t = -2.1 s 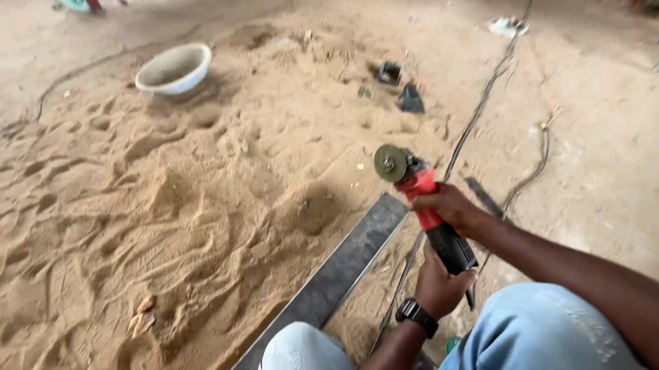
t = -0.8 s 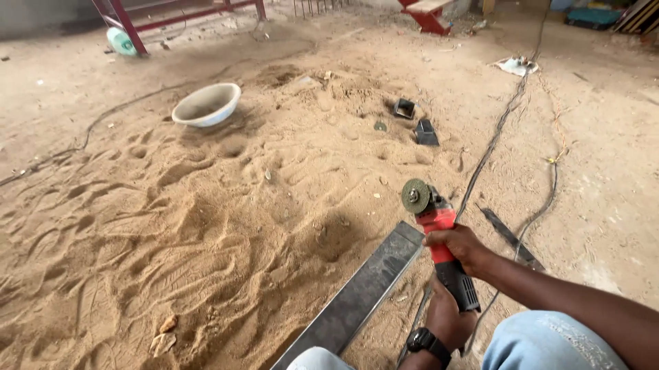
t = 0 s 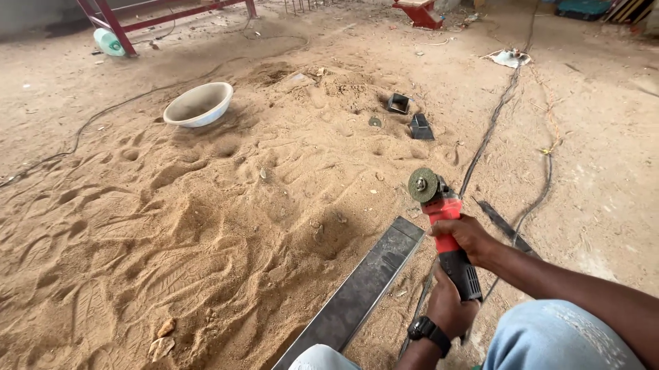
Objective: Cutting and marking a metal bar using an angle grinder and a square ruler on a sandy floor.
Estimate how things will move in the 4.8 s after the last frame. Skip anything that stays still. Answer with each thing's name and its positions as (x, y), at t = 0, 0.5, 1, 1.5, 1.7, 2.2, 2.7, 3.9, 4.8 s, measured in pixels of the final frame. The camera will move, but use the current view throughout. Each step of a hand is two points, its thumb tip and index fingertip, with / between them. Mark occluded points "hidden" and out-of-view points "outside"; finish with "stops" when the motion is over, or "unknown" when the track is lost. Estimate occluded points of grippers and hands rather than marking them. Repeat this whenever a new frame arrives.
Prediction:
red and black angle grinder: (445, 230) (448, 233) (462, 280) (459, 281) (459, 281) (460, 280) (460, 278) (461, 274) (456, 270)
left hand: (471, 299)/(435, 260) (478, 290)/(440, 265) (447, 268)/(454, 273) (442, 271)/(447, 272) (442, 270)/(449, 272) (442, 268)/(448, 270) (442, 266)/(446, 269) (441, 261)/(447, 271) (436, 257)/(441, 271)
right hand: (434, 232)/(435, 228) (435, 241)/(439, 231) (449, 275)/(454, 272) (453, 289)/(453, 275) (454, 289)/(454, 275) (454, 288)/(456, 274) (454, 284)/(456, 274) (458, 285)/(454, 274) (451, 280)/(450, 267)

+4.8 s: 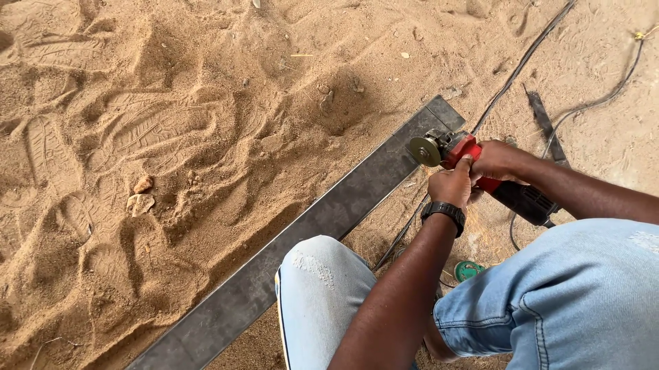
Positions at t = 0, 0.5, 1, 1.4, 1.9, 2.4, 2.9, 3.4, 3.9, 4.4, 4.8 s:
red and black angle grinder: (481, 175) (478, 172) (478, 171) (477, 170) (475, 168) (474, 163) (472, 162) (470, 161) (469, 159) (476, 165) (490, 177)
left hand: (467, 157)/(464, 173) (465, 155)/(466, 171) (464, 153)/(464, 168) (463, 152)/(465, 168) (460, 149)/(463, 165) (459, 146)/(461, 164) (455, 144)/(455, 158) (454, 143)/(455, 159) (453, 139)/(456, 157) (461, 147)/(461, 162) (475, 160)/(476, 175)
right hand: (470, 183)/(471, 169) (470, 179)/(472, 167) (469, 179)/(471, 167) (467, 175)/(470, 163) (465, 173)/(466, 161) (463, 170)/(466, 158) (463, 164)/(466, 155) (461, 163)/(463, 154) (460, 161)/(465, 152) (466, 170)/(469, 163) (480, 184)/(484, 173)

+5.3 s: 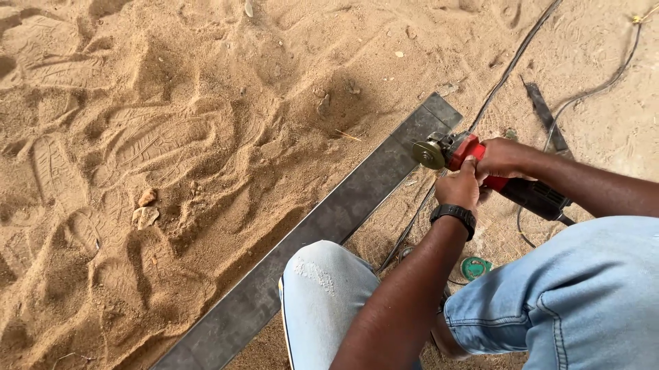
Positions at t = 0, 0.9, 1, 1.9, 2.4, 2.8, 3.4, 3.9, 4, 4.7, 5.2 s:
red and black angle grinder: (488, 175) (487, 175) (487, 175) (480, 170) (477, 169) (472, 166) (466, 164) (466, 159) (465, 159) (475, 142) (523, 173)
left hand: (471, 158)/(473, 171) (469, 158)/(470, 171) (468, 158)/(471, 172) (463, 154)/(467, 170) (457, 153)/(464, 167) (455, 148)/(458, 163) (449, 147)/(452, 160) (449, 142)/(454, 159) (449, 143)/(453, 159) (473, 144)/(453, 148) (542, 238)/(544, 231)
right hand: (480, 182)/(482, 173) (478, 185)/(479, 174) (478, 184)/(479, 173) (472, 179)/(474, 169) (466, 175)/(471, 166) (463, 171)/(468, 164) (458, 168)/(464, 161) (456, 166)/(458, 157) (456, 165)/(459, 158) (459, 146)/(461, 140) (496, 170)/(504, 162)

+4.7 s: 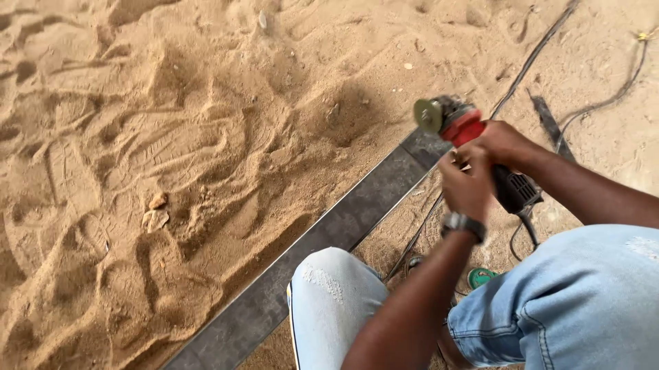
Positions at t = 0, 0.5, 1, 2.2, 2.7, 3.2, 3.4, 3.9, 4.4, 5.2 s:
red and black angle grinder: (484, 150) (534, 183) (601, 214) (585, 269) (594, 229) (610, 158) stops
long gray rectangular metal bar: (303, 252) (303, 252) (303, 252) (303, 252) (330, 268) (315, 226) (331, 213) (340, 198) (347, 218) (301, 241)
left hand: (482, 153)/(461, 156) (551, 248)/(554, 241) (547, 287)/(539, 271) unknown
right hand: (467, 153)/(469, 148) (505, 178)/(512, 170) (558, 217)/(584, 187) (551, 266)/(555, 259) unknown

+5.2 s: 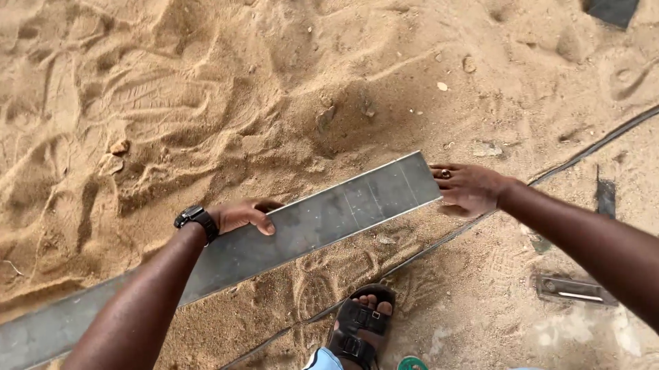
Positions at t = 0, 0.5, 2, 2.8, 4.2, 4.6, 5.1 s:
long gray rectangular metal bar: (232, 257) (235, 265) (242, 240) (225, 249) (217, 249) stops
L-shaped metal square ruler: (603, 246) (603, 246) (603, 246) (603, 246) (426, 211) (350, 198) (367, 186)
thin white chalk stick: (580, 297) (580, 297) (570, 302) hidden hidden (394, 250) hidden
left hand: (267, 234)/(281, 203) (268, 240)/(281, 211) (278, 215)/(282, 192) (280, 193)/(276, 185) (376, 267)/(380, 236) (343, 295)/(344, 264) (348, 259)/(337, 235)
right hand: (439, 209)/(428, 194) (430, 211)/(424, 206) (578, 307)/(575, 299) (580, 278)/(610, 304) (438, 280)/(453, 276) (383, 263)/(392, 256) (372, 244)/(378, 239)

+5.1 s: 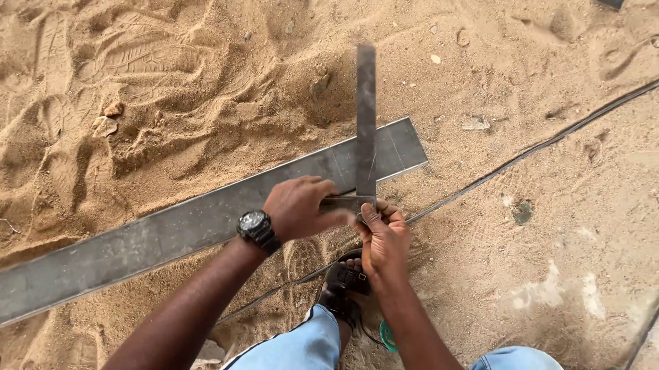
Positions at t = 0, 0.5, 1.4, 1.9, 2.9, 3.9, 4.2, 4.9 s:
thin white chalk stick: hidden hidden hidden (370, 278) (418, 132) (394, 118) (391, 163) (385, 265)
left hand: (344, 218)/(334, 196) (361, 164)/(336, 178) (364, 166)/(351, 155) (365, 165)/(353, 156) (367, 161)/(355, 153) (369, 163)/(358, 153) (367, 162)/(361, 150) (362, 165)/(354, 155)
right hand: (368, 207)/(374, 203) (360, 203)/(367, 202) (372, 226)/(363, 223) (376, 258)/(369, 257) (415, 130)/(419, 134) (392, 121)/(395, 116) (387, 131)/(391, 124) (387, 265)/(384, 266)

